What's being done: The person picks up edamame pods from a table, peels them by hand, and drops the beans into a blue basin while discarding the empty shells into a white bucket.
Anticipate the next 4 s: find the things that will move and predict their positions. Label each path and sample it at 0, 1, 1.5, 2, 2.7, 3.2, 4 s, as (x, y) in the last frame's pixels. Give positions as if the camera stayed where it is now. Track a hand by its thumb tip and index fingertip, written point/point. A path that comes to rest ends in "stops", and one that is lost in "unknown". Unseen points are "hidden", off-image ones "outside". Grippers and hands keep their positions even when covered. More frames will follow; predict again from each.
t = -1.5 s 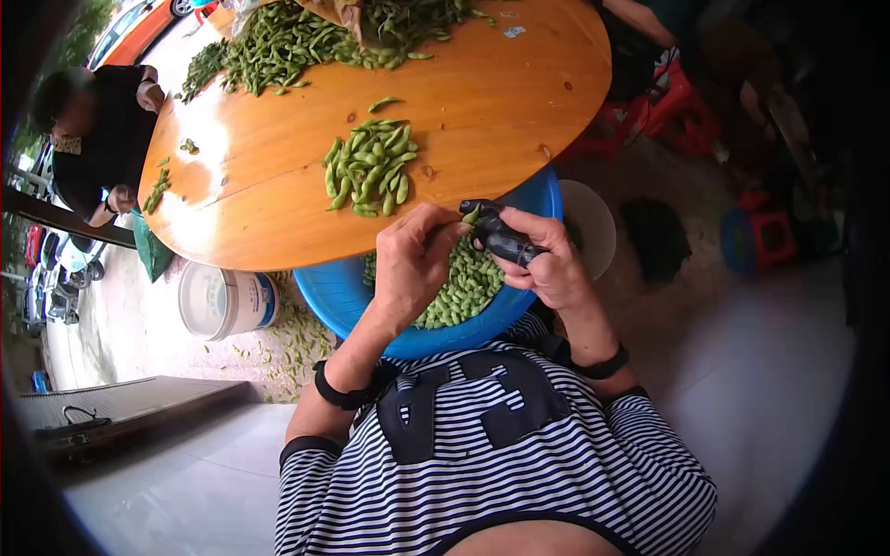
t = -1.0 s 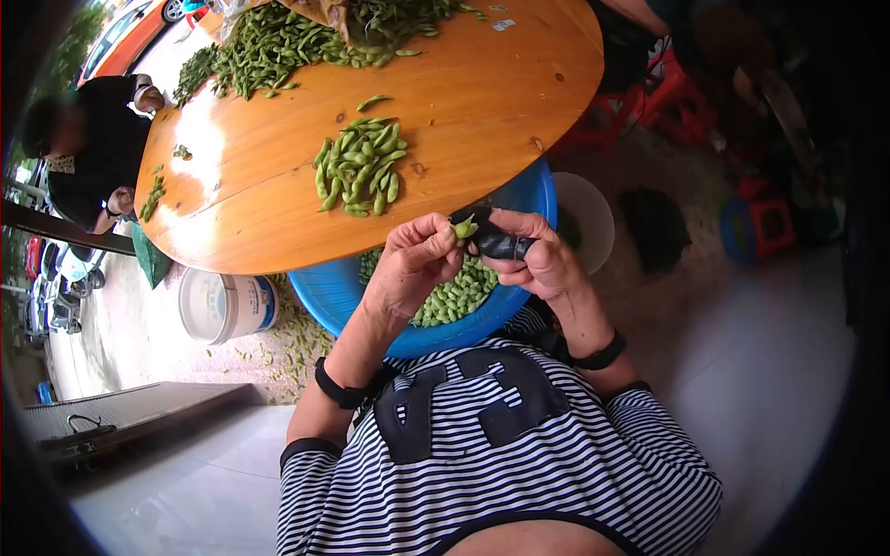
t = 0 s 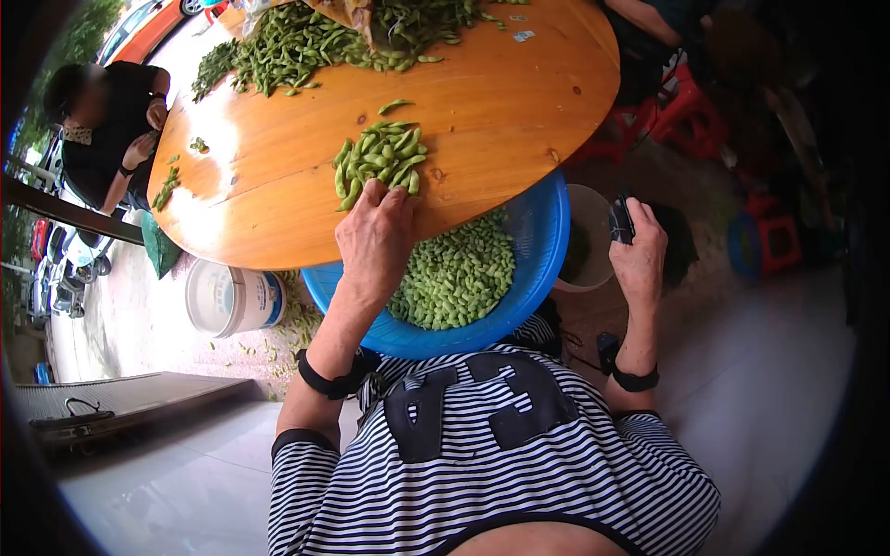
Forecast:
black handheld pod sheller: (622, 220) (506, 239) (500, 248) (492, 258) (626, 229) (488, 237) (500, 258)
green edamame pod: (421, 213) (474, 231) (468, 233) (464, 233) hidden hidden hidden
green edamame pod: hidden hidden hidden hidden hidden (456, 221) (462, 250)
left hand: (409, 202)/(405, 195) (461, 243)/(466, 236) (470, 251)/(457, 238) (465, 236)/(473, 247) (387, 207)/(386, 197) (456, 230)/(447, 231) (458, 259)/(453, 256)
right hand: (621, 228)/(622, 201) (518, 254)/(489, 243) (507, 267)/(483, 242) (496, 276)/(484, 242) (630, 232)/(632, 209) (493, 254)/(466, 238) (510, 269)/(488, 238)

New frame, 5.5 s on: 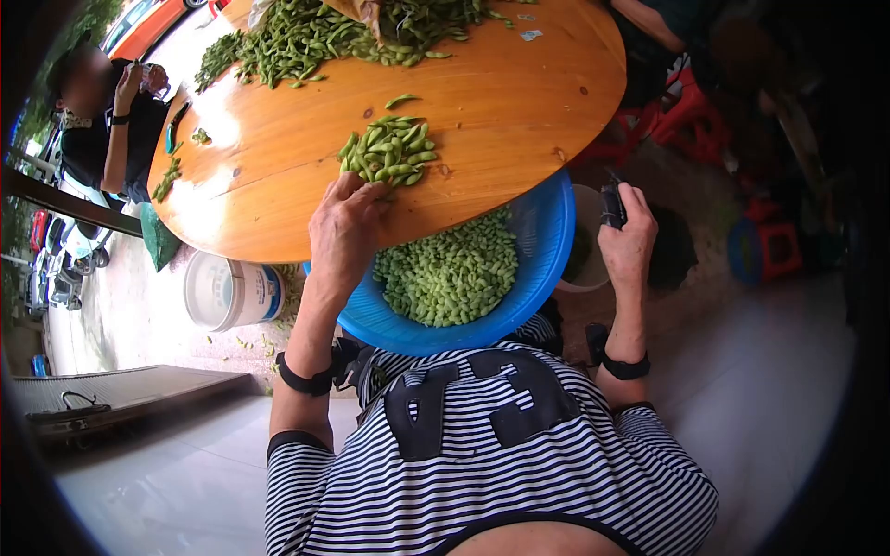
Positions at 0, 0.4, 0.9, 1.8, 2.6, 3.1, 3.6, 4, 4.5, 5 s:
black handheld pod sheller: (613, 204) (504, 239) (507, 242) (611, 206) (503, 245) (511, 250) (501, 258) (497, 259) (629, 225) (622, 213)
green edamame pod: hidden (459, 214) (478, 229) hidden hidden hidden hidden hidden hidden hidden
green edamame pod: hidden hidden hidden hidden (471, 224) (482, 232) (472, 236) (471, 234) (618, 199) hidden
left hand: (380, 200)/(382, 188) (448, 219)/(448, 223) (468, 233)/(468, 238) (427, 219)/(433, 205) (466, 231)/(457, 229) (469, 238)/(460, 227) (467, 243)/(469, 218) (462, 239)/(479, 220) (459, 244)/(485, 226) (387, 172)/(393, 161)
right hand: (613, 214)/(617, 185) (507, 260)/(485, 220) (519, 258)/(491, 234) (600, 212)/(606, 194) (515, 271)/(486, 256) (532, 256)/(502, 245) (509, 266)/(490, 236) (500, 274)/(490, 243) (629, 236)/(631, 203) (624, 225)/(630, 191)

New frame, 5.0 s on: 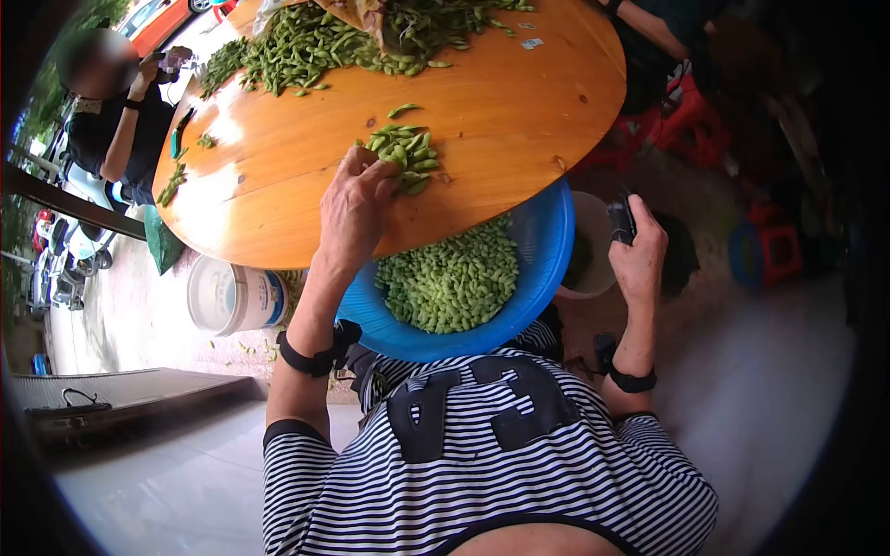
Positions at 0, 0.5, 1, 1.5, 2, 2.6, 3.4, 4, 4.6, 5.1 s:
black handheld pod sheller: (622, 220) (498, 230) (507, 244) (507, 257) (495, 259) (495, 255) (576, 238) (549, 228) (517, 242) (509, 254)
green edamame pod: hidden (474, 205) (475, 228) (478, 236) (467, 225) (469, 226) (556, 213) hidden hidden hidden
left hand: (389, 180)/(395, 169) (467, 218)/(468, 224) (456, 226)/(466, 239) (482, 243)/(471, 229) (465, 227)/(492, 221) (463, 231)/(485, 228) (466, 271)/(479, 262) (403, 178)/(403, 168) (470, 236)/(473, 238) (489, 259)/(478, 255)
right hand: (623, 232)/(629, 198) (502, 244)/(477, 233) (526, 254)/(488, 245) (513, 267)/(492, 237) (493, 280)/(489, 240) (492, 276)/(489, 232) (574, 246)/(569, 223) (550, 240)/(538, 206) (531, 254)/(503, 238) (509, 263)/(494, 233)

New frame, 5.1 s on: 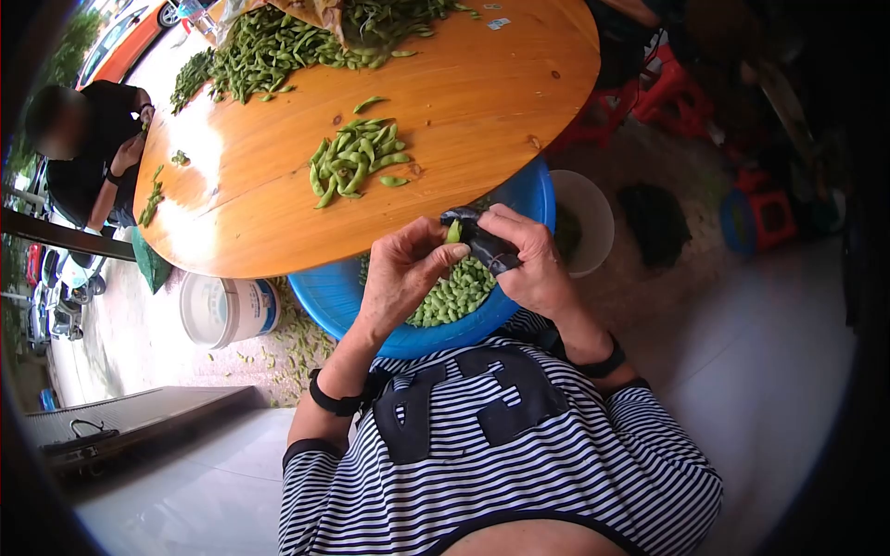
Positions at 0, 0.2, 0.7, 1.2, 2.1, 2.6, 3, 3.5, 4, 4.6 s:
black handheld pod sheller: (485, 242) (482, 249) (491, 243) (489, 246) (493, 251) (478, 254) (515, 245) (580, 208) (487, 236) (492, 245)
green edamame pod: (453, 232) (447, 227) (443, 229) (449, 230) (454, 232) (447, 230) (478, 236) hidden hidden hidden
green edamame pod: (394, 181) (394, 181) (394, 181) (394, 181) (394, 181) (394, 181) (394, 181) (423, 197) (455, 217) (458, 233)
left hand: (465, 249)/(454, 245) (453, 238)/(452, 230) (449, 241)/(447, 226) (452, 237)/(448, 230) (449, 236)/(451, 239) (449, 234)/(469, 226) (463, 254)/(479, 245) (387, 183)/(394, 168) (458, 229)/(447, 229) (446, 232)/(442, 219)
right hand: (487, 251)/(467, 222) (488, 253)/(476, 227) (501, 262)/(470, 250) (505, 270)/(470, 252) (494, 263)/(477, 236) (480, 264)/(467, 235) (519, 265)/(500, 240) (579, 214)/(576, 190) (501, 254)/(472, 245) (525, 241)/(473, 231)

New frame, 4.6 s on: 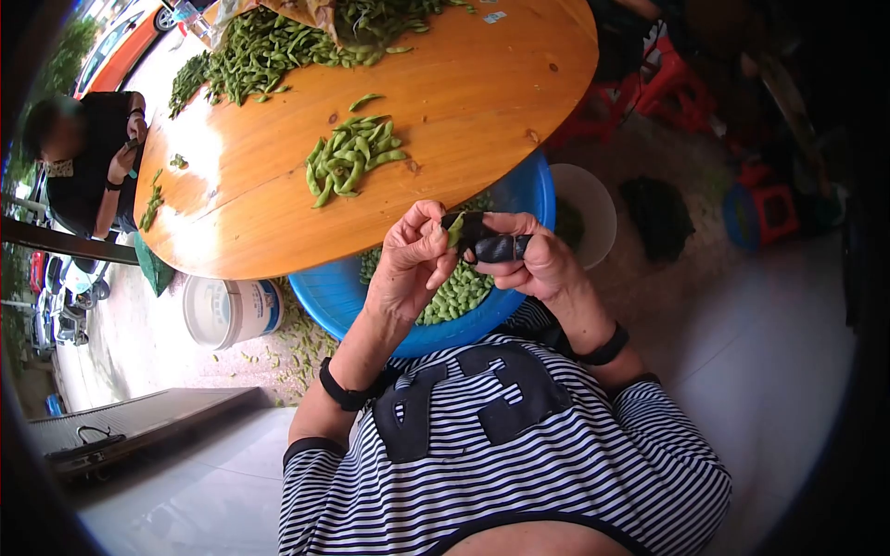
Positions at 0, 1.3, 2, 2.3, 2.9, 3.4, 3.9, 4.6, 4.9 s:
black handheld pod sheller: (489, 242) (529, 225) (533, 231) (529, 232) (515, 240) (494, 232) (491, 238) (499, 245) (488, 258)
green edamame pod: hidden hidden hidden hidden hidden (458, 214) (456, 214) (459, 241) (459, 232)
left hand: (443, 229)/(439, 216) (397, 217)/(409, 192) (318, 270)/(287, 229) (200, 216)/(195, 200) (290, 187)/(291, 182) (447, 224)/(452, 220) (446, 226)/(447, 222) (453, 242)/(456, 245) (461, 243)/(457, 247)
right hand: (523, 238)/(470, 228) (545, 246)/(528, 217) (535, 238)/(525, 223) (531, 239)/(523, 225) (526, 252)/(508, 227) (497, 263)/(468, 229) (501, 248)/(470, 239) (514, 263)/(482, 244) (503, 276)/(477, 242)

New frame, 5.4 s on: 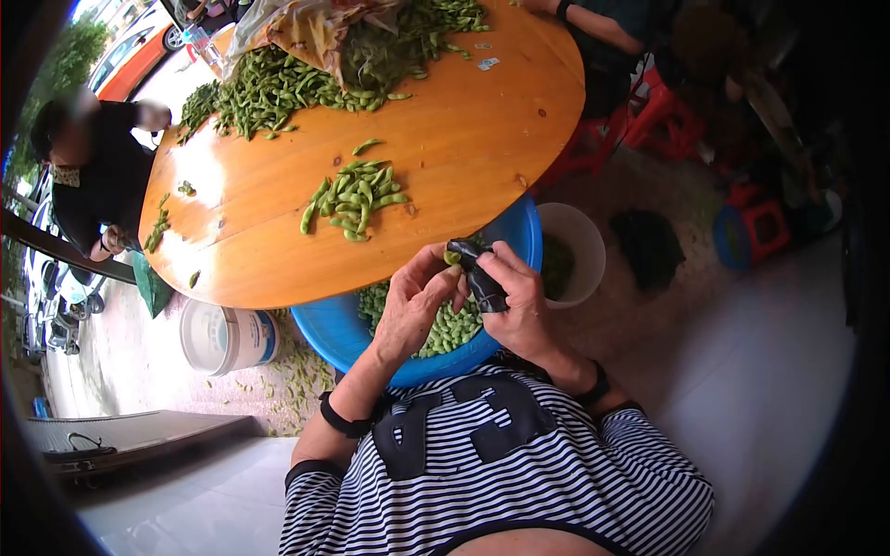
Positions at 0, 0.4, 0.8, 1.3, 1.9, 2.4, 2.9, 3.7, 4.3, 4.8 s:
black handheld pod sheller: (480, 278) (488, 270) (478, 277) (482, 279) (474, 286) (609, 242) (534, 255) (471, 271) (507, 269) (487, 287)
green edamame pod: (452, 257) (457, 256) (451, 255) (452, 263) (440, 269) (600, 210) hidden hidden hidden hidden
left hand: (458, 268)/(469, 256) (449, 272)/(456, 274) (448, 271)/(437, 272) (441, 274)/(440, 287) (438, 283)/(453, 285) (357, 264)/(361, 249) (336, 240)/(334, 233) (441, 270)/(433, 269) (425, 299)/(427, 292) (425, 298)/(422, 295)
right hand: (482, 297)/(468, 260) (492, 286)/(470, 264) (487, 287)/(461, 283) (515, 281)/(469, 280) (482, 306)/(457, 284) (613, 258)/(612, 226) (533, 262)/(526, 244) (478, 283)/(453, 273) (511, 277)/(498, 251) (490, 295)/(478, 272)

